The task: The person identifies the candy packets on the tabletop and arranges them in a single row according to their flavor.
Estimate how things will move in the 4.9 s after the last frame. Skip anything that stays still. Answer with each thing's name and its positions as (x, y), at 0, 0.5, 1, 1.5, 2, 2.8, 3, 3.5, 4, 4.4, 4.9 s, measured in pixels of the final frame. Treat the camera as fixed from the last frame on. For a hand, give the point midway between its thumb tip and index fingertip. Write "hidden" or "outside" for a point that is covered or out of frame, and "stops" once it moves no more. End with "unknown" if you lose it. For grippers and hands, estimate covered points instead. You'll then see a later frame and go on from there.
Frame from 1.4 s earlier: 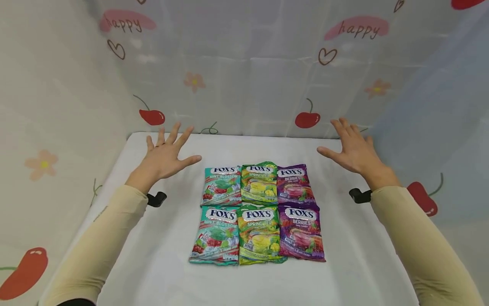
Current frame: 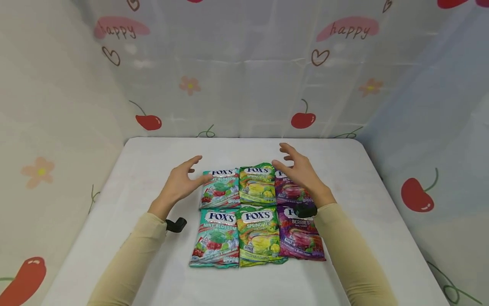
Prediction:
teal Fox's mint candy packet: (220, 189) (220, 189) (220, 189) (220, 189) (220, 189) (220, 189) (220, 188) (219, 187) (216, 182) (209, 175) (198, 164)
left hand: (209, 166) (212, 170) (211, 173) (209, 179) (208, 183) (208, 185) (208, 184) (207, 180) (203, 176) (196, 170) (186, 163)
right hand: (278, 153) (263, 160) (255, 166) (247, 173) (240, 178) (236, 181) (235, 183) (235, 182) (233, 177) (226, 172) (215, 163)

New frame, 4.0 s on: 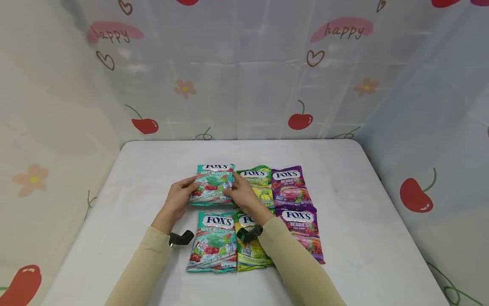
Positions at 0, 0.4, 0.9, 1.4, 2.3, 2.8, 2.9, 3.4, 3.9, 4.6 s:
teal Fox's mint candy packet: (212, 184) (206, 178) (194, 167) (182, 160) (172, 151) (170, 154) (171, 154) stops
left hand: (200, 179) (192, 172) (183, 166) (171, 160) (161, 150) (158, 153) (159, 154) (162, 155) (158, 155) (163, 152)
right hand: (230, 180) (223, 174) (211, 166) (201, 166) (192, 161) (190, 164) (190, 165) (190, 167) (192, 167) (202, 162)

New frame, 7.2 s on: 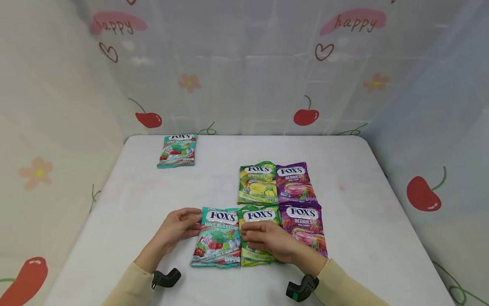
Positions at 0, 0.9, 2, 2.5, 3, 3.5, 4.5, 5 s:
teal Fox's mint candy packet: (218, 237) (218, 237) (217, 236) (215, 235) (212, 236) (210, 233) (220, 208) (225, 187)
left hand: (203, 214) (207, 225) (206, 224) (203, 223) (200, 221) (197, 218) (204, 195) (208, 181)
right hand: (246, 230) (247, 231) (244, 237) (242, 236) (243, 235) (237, 231) (236, 208) (240, 190)

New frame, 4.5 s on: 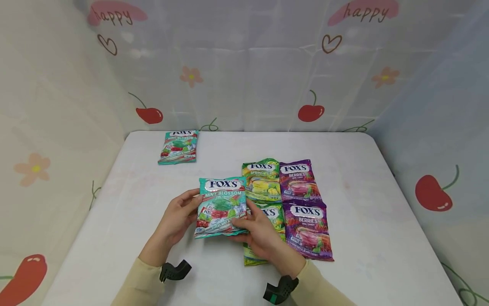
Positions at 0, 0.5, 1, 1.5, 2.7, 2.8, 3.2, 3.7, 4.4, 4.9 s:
teal Fox's mint candy packet: (222, 207) (227, 186) (225, 167) (220, 152) (211, 146) stops
left hand: (205, 194) (210, 179) (210, 166) (206, 154) (198, 148) (198, 148) (198, 146) (197, 144) (224, 159) (234, 171)
right hand: (238, 207) (242, 188) (238, 172) (232, 158) (226, 150) (226, 150) (230, 152) (231, 150) (243, 161) (262, 169)

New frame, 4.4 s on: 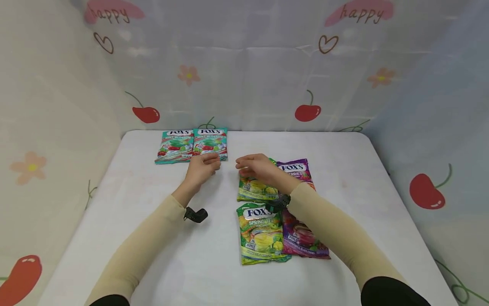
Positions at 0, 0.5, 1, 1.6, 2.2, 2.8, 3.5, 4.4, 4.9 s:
green-yellow Fox's candy packet: (258, 183) (258, 183) (258, 183) (258, 183) (256, 181) (261, 177) (259, 163) (248, 145) (243, 141)
left hand: (221, 159) (232, 171) (239, 177) (241, 177) (243, 176) (245, 168) (245, 159) (237, 148) (232, 146)
right hand: (240, 161) (260, 169) (277, 172) (281, 176) (275, 174) (272, 171) (269, 161) (260, 144) (256, 139)

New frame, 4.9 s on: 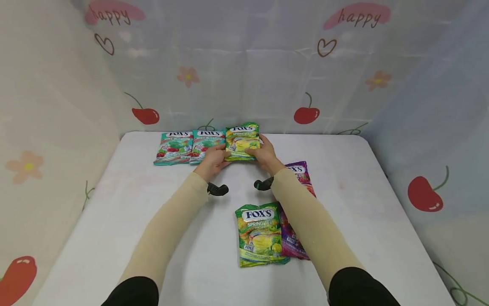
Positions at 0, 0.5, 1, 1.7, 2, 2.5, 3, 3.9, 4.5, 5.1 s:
left hand: (231, 147) (230, 148) (229, 150) (226, 152) (230, 152) (238, 163) (239, 180) (239, 214) (242, 222) (239, 219)
right hand: (255, 141) (255, 140) (255, 142) (258, 145) (257, 145) (265, 154) (272, 173) (283, 210) (282, 215) (277, 212)

